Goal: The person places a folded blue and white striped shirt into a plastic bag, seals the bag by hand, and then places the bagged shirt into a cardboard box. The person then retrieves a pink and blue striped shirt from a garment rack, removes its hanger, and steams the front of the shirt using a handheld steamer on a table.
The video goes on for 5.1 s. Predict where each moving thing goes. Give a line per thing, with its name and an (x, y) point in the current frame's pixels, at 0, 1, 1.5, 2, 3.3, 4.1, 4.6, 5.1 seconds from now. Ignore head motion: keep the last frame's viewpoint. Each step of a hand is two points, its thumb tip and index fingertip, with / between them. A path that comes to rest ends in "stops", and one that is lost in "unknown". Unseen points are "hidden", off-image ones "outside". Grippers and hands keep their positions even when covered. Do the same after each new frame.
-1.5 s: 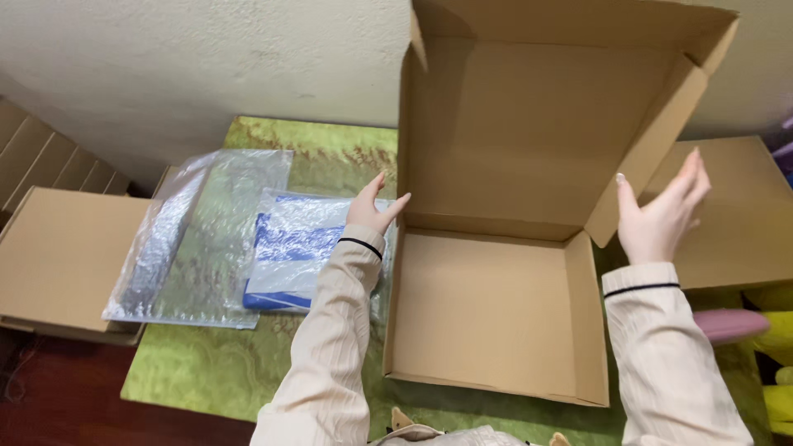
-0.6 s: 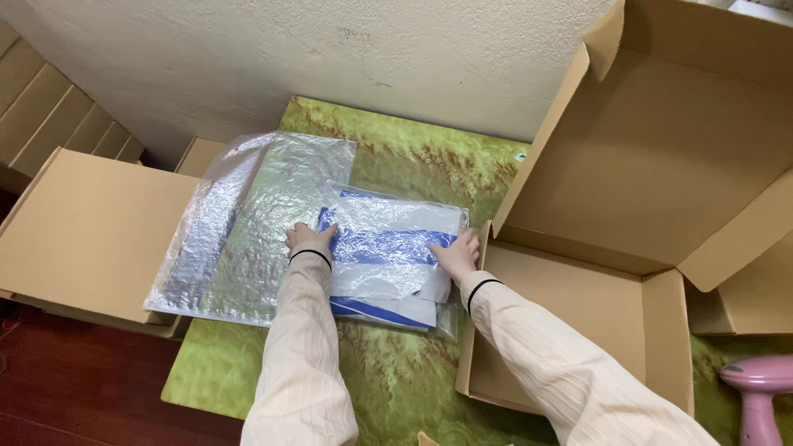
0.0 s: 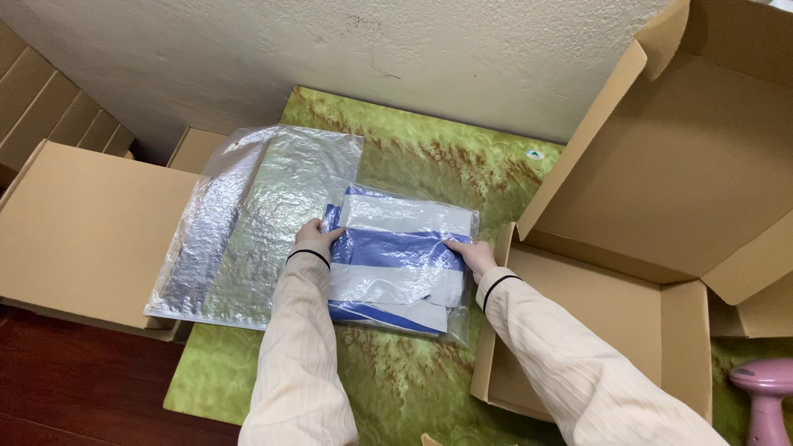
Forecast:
brown cardboard mailer box: (626, 266) (626, 266) (626, 266) (626, 266) (637, 263) (624, 288) (615, 294) (609, 300)
bagged blue and white striped shirt: (396, 263) (588, 342) (584, 333) (595, 338) (602, 314) hidden hidden hidden
left hand: (346, 230)/(328, 233) (481, 293)/(466, 297) (518, 292)/(503, 293) (565, 333)/(556, 295) (523, 262)/(510, 249) (527, 309)/(534, 282) (504, 378)/(519, 334) (507, 397)/(484, 330)
right hand: (445, 244)/(456, 247) (677, 306)/(687, 305) (651, 321)/(665, 317) (616, 339)/(633, 311) (734, 284)/(729, 306) (746, 374)/(742, 365) (744, 406)/(733, 400) (735, 434)/(734, 388)

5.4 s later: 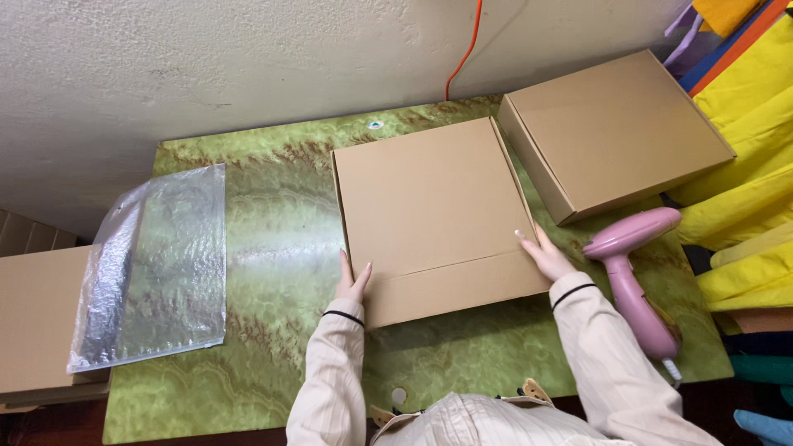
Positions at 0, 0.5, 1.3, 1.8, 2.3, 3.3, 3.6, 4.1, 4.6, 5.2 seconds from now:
brown cardboard mailer box: (436, 221) (442, 223) (422, 162) (423, 157) (420, 166) (429, 234) (427, 235) (435, 251) (378, 281) (269, 369)
left hand: (369, 261)/(341, 246) (339, 255)/(341, 233) (252, 109)/(287, 170) (267, 123)/(282, 135) (302, 164)/(280, 138) (356, 302)/(334, 285) (372, 286)/(352, 278) (352, 308)/(345, 295) (286, 357)/(282, 342) outside
right hand: (521, 239)/(531, 219) (589, 200)/(559, 193) (557, 88)/(537, 95) (563, 48)/(528, 88) (521, 115)/(539, 78) (540, 250)/(545, 229) (507, 247)/(518, 238) (528, 267)/(523, 261) (480, 283)/(476, 285) (381, 319)/(376, 313)

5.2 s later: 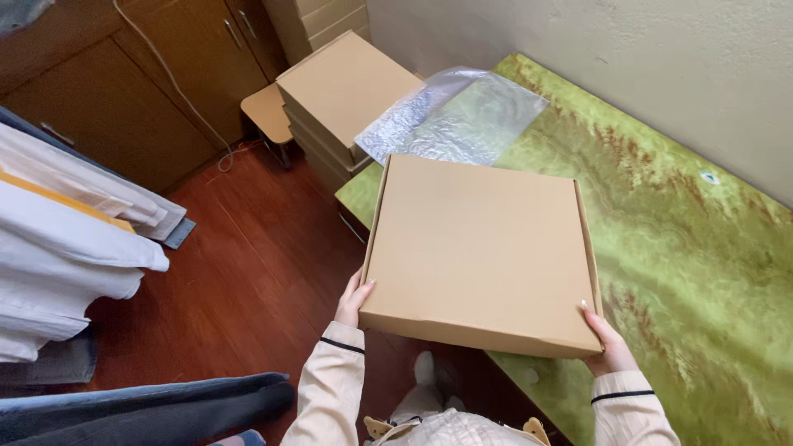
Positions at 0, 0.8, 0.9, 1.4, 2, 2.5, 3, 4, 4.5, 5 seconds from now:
brown cardboard mailer box: (480, 254) (326, 176) (311, 164) (316, 105) (328, 66) (348, 89) (348, 81) (354, 95) (345, 67) (331, 38)
empty clear plastic bag: (456, 120) (456, 120) (456, 120) (456, 120) (456, 120) (456, 120) (461, 145) (460, 126) stops
left hand: (370, 281)/(370, 263) (210, 191)/(221, 183) (204, 179)/(215, 172) (231, 120)/(230, 122) (263, 77)/(264, 85) (274, 72)/(279, 76) (277, 64)/(282, 69) (280, 77)/(284, 80) (287, 75)/(290, 86) (282, 42)/(279, 29)
right hand: (586, 311)/(575, 304) (415, 233)/(413, 230) (398, 219)/(399, 218) (372, 146)/(385, 151) (348, 77)/(373, 90) (403, 110)/(412, 118) (469, 175)/(482, 191) (393, 82)/(431, 97) (349, 80)/(383, 85) (342, 92)/(375, 81)

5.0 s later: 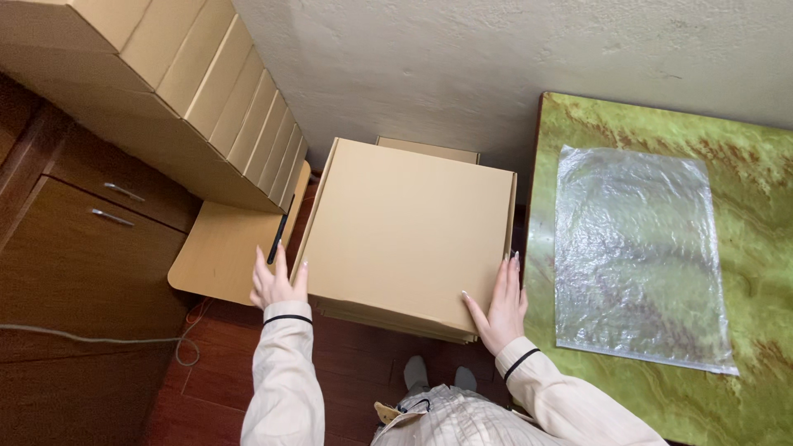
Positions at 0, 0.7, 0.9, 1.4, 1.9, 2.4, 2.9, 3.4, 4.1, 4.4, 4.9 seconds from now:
brown cardboard mailer box: (409, 235) outside stops
left hand: (304, 262)/(281, 243) (372, 290)/(345, 267) (390, 307)/(361, 288) outside outside unknown
right hand: (465, 296)/(503, 258) (438, 317)/(453, 266) (441, 335)/(448, 276) (446, 324)/(458, 281) (433, 431)/(410, 397) unknown

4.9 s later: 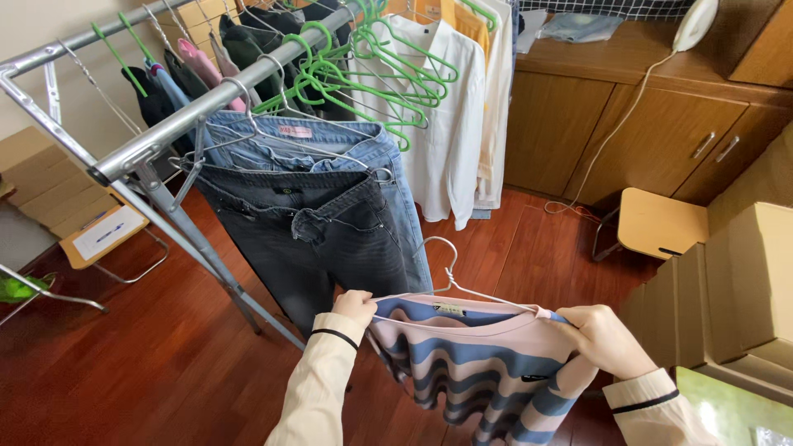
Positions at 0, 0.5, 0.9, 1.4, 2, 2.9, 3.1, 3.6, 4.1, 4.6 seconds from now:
pink and blue striped shirt: (471, 365) (446, 355) (449, 356) (443, 387) (391, 409) (342, 388) (346, 394) (359, 396) (399, 378) (462, 372)
silver wire hanger: (454, 286) (446, 291) (477, 299) (471, 340) (482, 263) (239, 144) (252, 157) (246, 177) stops
left hand: (370, 304)/(373, 301) (350, 304)/(355, 312) (351, 300)/(354, 311) (360, 310)/(370, 315) (336, 355)/(337, 367) (290, 354)/(294, 363) (295, 355)/(297, 362) (315, 341)/(324, 349) (387, 312)/(383, 321) (413, 302)/(405, 310)
right hand: (543, 319)/(578, 334) (541, 316)/(564, 332) (514, 329)/(545, 343) (479, 347)/(489, 365) (496, 261)/(517, 309) (230, 128)/(262, 142) (245, 152)/(262, 155) (382, 263)/(384, 271) (411, 395)/(411, 364) (542, 385)/(548, 379)

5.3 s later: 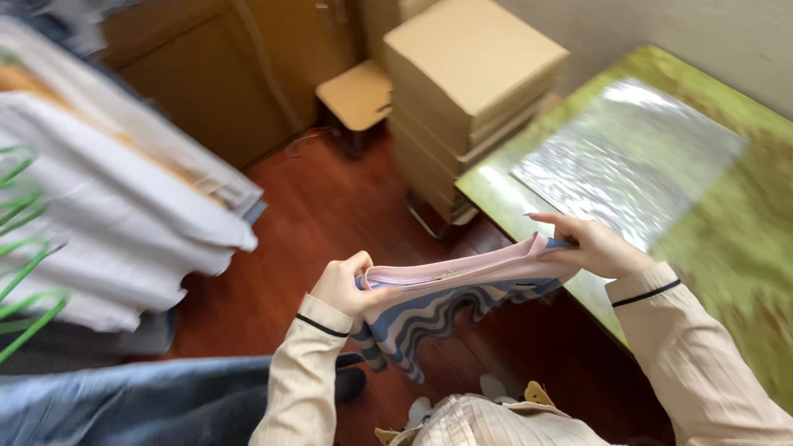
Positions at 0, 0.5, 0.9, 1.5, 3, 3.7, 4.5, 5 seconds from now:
pink and blue striped shirt: (446, 304) (513, 324) (626, 378) outside (787, 303) outside outside outside
left hand: (397, 297)/(368, 285) (434, 257)/(427, 259) (549, 244)/(535, 248) (779, 248)/(733, 225) (762, 174)/(746, 166) (762, 200)/(772, 178) (757, 197)/(768, 174) (749, 206)/(754, 177)
right hand: (544, 252)/(539, 220) (651, 347)/(650, 351) outside outside outside outside outside outside

